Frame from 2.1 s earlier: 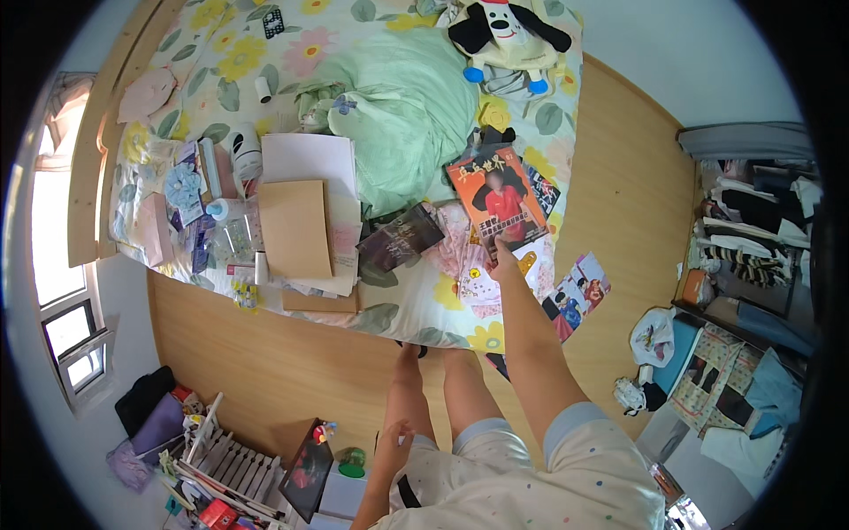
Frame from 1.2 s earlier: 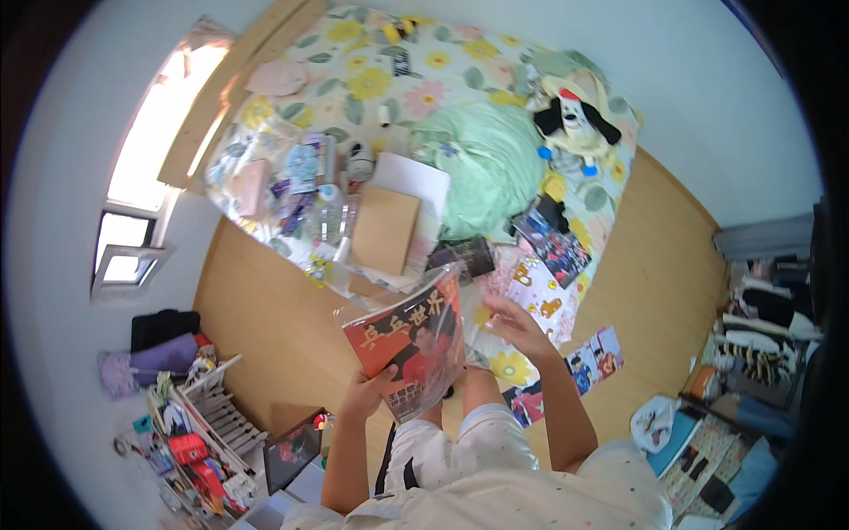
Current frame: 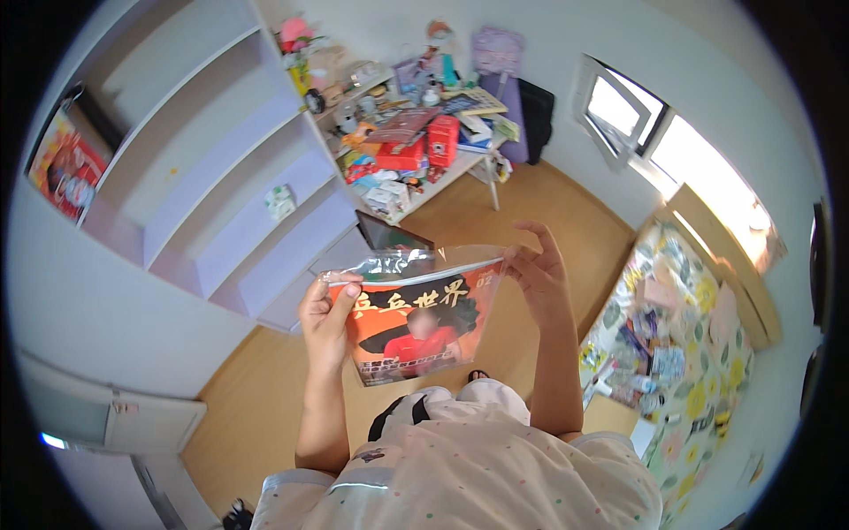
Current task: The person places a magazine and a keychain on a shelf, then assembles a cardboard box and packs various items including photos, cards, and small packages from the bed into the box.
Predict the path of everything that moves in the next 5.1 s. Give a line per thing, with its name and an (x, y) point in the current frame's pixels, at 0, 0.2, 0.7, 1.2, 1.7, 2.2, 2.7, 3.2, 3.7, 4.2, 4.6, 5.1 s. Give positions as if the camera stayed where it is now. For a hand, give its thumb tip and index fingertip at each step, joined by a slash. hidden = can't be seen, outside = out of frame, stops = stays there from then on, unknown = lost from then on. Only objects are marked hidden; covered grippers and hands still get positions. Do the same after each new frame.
orange magazine in plastic sleeve: (422, 322) (416, 318) (342, 307) (239, 298) (165, 196) (149, 92) (133, 76) (119, 87) (107, 99) (96, 111) stops
left hand: (351, 284)/(353, 279) (335, 289)/(344, 290) (274, 321)/(253, 298) (214, 328)/(207, 315) (137, 228)/(132, 238) (97, 113)/(100, 113) (140, 127)/(121, 120) (160, 103)/(115, 123) (147, 114)/(107, 139) (121, 140)/(111, 132) (118, 142)/(114, 141) (121, 141)/(118, 144)
right hand: (504, 262)/(507, 229) (470, 264)/(465, 234) (381, 256)/(370, 239) (257, 242)/(260, 229) (198, 151)/(209, 147) (172, 46)/(172, 39) (145, 22)/(143, 18) (113, 43)/(112, 36) (95, 63)/(94, 57) (73, 95)/(76, 96) (93, 110)/(99, 114) (102, 131)/(109, 125)

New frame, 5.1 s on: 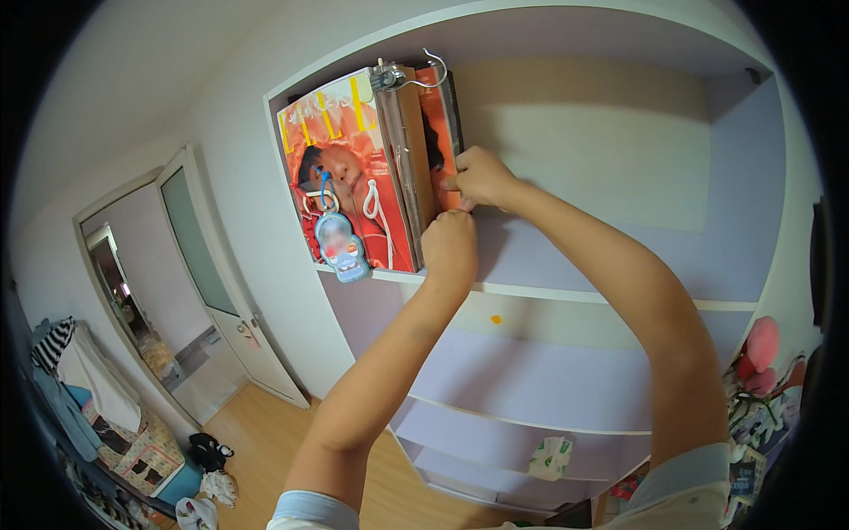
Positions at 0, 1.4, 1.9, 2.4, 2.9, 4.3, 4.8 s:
left hand: (462, 230)/(455, 230) (451, 280)/(447, 265) outside/(518, 528) unknown
right hand: (444, 185)/(459, 187) (501, 235)/(497, 230) outside unknown

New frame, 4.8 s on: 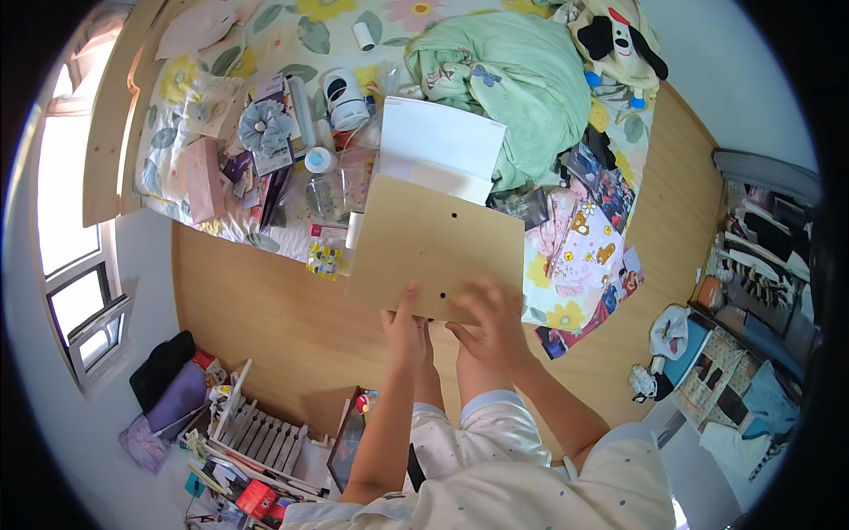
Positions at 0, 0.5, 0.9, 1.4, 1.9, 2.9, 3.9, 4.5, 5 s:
flat brown cardboard box: (414, 272) (414, 272) (414, 275) (410, 268) (385, 296) (526, 297) outside outside outside
tan kraft folder: (438, 252) (569, 262) (578, 206) (578, 206) (578, 206) (578, 206) (578, 206) hidden hidden
left hand: (411, 285)/(410, 275) (425, 289)/(424, 286) (396, 270)/(399, 271) (401, 258)/(388, 257) (366, 329)/(347, 325) (347, 424)/(327, 399) outside outside outside
right hand: (468, 316)/(474, 290) (571, 297)/(564, 288) (517, 234)/(513, 241) (460, 265)/(461, 251) (435, 300)/(439, 288) (604, 353)/(626, 298) outside outside outside

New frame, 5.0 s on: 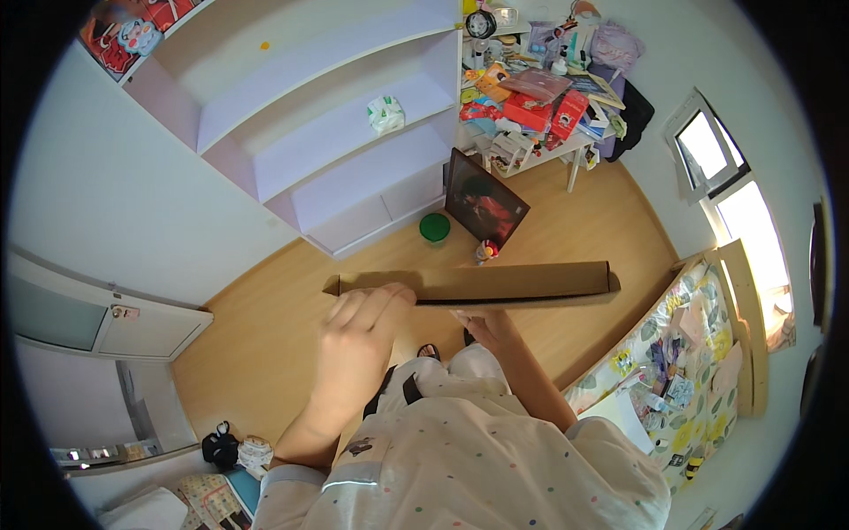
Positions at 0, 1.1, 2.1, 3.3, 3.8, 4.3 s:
flat brown cardboard box: (475, 285) (526, 292) (481, 281) (490, 289) (489, 284) (490, 272)
left hand: (400, 320)/(406, 302) (452, 344)/(466, 338) (391, 273)/(385, 249) (382, 247)/(378, 231) (374, 259)/(378, 255) (367, 244)/(382, 237)
right hand: (473, 295)/(468, 287) (537, 268)/(506, 255) (556, 235)/(550, 216) (559, 197)/(544, 190) (564, 199)/(557, 195) (578, 201)/(568, 200)

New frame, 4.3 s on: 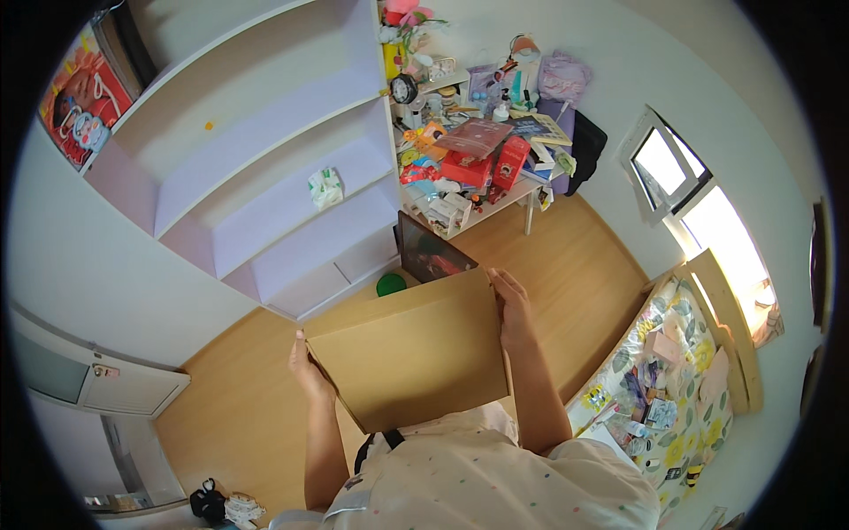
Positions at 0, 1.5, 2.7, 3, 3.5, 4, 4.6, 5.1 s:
flat brown cardboard box: (409, 352) (442, 369) (523, 420) (569, 411) (637, 350) (643, 308) (663, 280) (675, 305)
left hand: (297, 333)/(312, 323) (327, 313)/(352, 314) (517, 318)/(514, 331) (542, 333)/(535, 325) (588, 267)/(578, 273) (601, 281)/(592, 287) (632, 287)/(623, 292) (654, 301)/(648, 300)
right hand: (497, 271)/(486, 271) (514, 298)/(510, 295) (601, 428)/(601, 434) (645, 448)/(656, 448) (705, 409)/(703, 406) (649, 336)/(647, 357) (675, 321)/(691, 315) (669, 309)/(687, 311)

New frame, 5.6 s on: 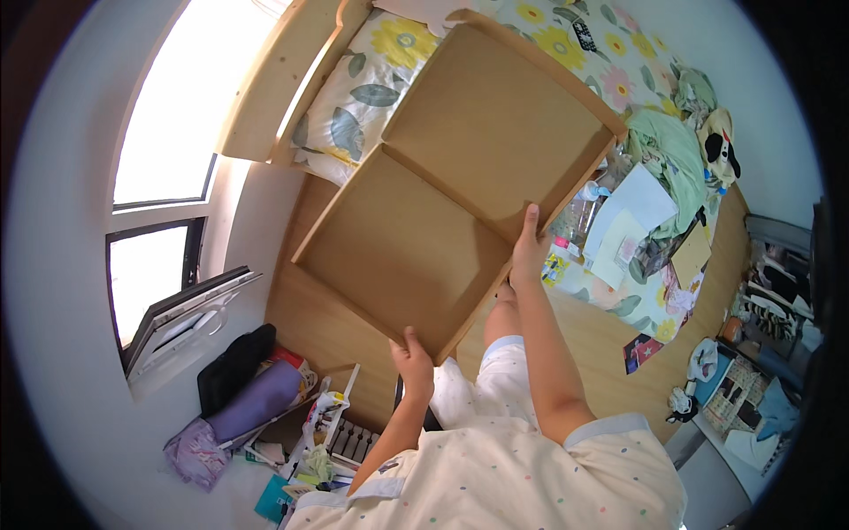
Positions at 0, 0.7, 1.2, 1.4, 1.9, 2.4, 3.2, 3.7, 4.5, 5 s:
flat brown cardboard box: (448, 192) (399, 246) (394, 232) (389, 230) (418, 218) (417, 187) (406, 184) (346, 228) (362, 222) (381, 217)
large reddish photo print: (520, 202) (520, 202) (519, 208) (518, 222) (498, 244) (474, 213) (453, 190) (385, 235) (400, 226) (414, 237)
pink and purple printed card: hidden hidden hidden hidden (483, 284) (449, 257) (516, 226) (520, 227) (521, 213) (521, 213)
small dark photo card: hidden hidden hidden hidden (510, 177) (510, 177) (510, 177) (510, 177) (502, 174) (426, 203)
left hand: (413, 327)/(404, 318) (360, 311)/(365, 323) (361, 295)/(368, 301) (359, 293)/(366, 301) (402, 288)/(414, 291) (412, 278)/(420, 275) (405, 263)/(415, 263) (349, 295)/(356, 299) (368, 286)/(375, 291) (388, 286)/(396, 290)
right hand: (535, 207)/(523, 211) (494, 201)/(487, 199) (521, 224)/(527, 226) (530, 240)/(534, 236) (510, 285)/(507, 274) (483, 251)/(484, 276) (550, 249)/(548, 251) (537, 232)/(543, 218) (511, 176)/(516, 171) (438, 213)/(447, 219)

